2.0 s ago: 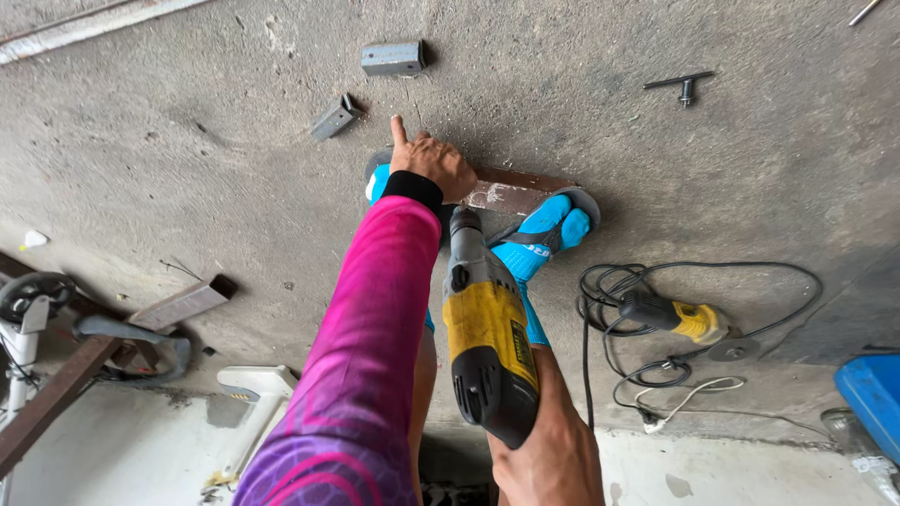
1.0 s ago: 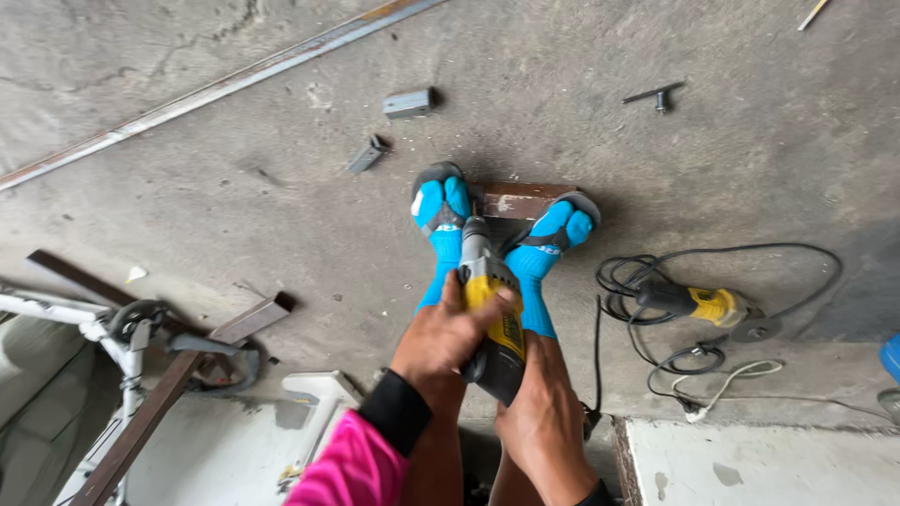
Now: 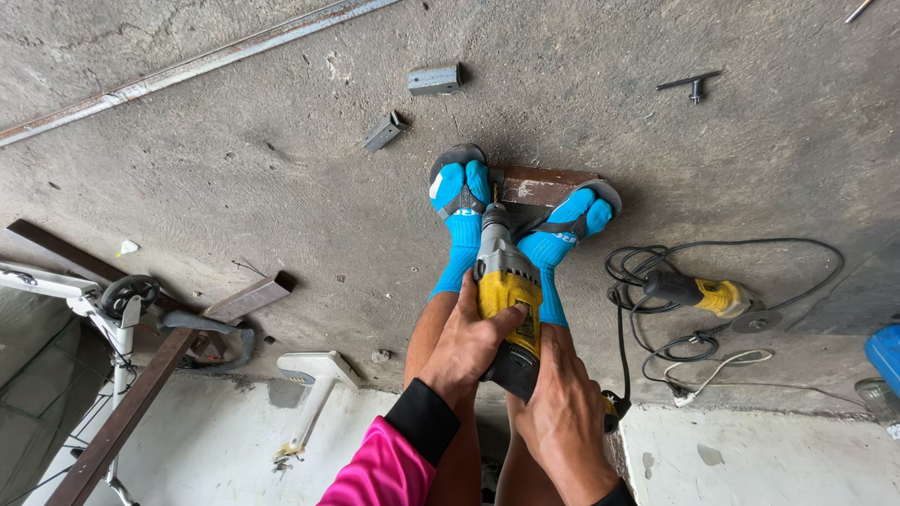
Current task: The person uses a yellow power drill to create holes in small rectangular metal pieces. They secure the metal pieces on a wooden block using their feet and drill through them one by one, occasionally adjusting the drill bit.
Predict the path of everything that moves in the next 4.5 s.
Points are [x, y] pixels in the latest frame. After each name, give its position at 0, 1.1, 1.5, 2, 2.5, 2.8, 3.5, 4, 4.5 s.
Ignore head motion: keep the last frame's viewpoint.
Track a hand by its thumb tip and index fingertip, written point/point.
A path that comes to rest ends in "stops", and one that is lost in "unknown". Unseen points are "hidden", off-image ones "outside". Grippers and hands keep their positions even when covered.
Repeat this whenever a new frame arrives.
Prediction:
right hand: [513, 391]/[548, 319] [518, 374]/[549, 297] [538, 358]/[548, 299] [550, 350]/[548, 293] [552, 352]/[550, 296] [550, 351]/[548, 297] [549, 347]/[551, 294] [554, 356]/[557, 293] [551, 356]/[554, 296]

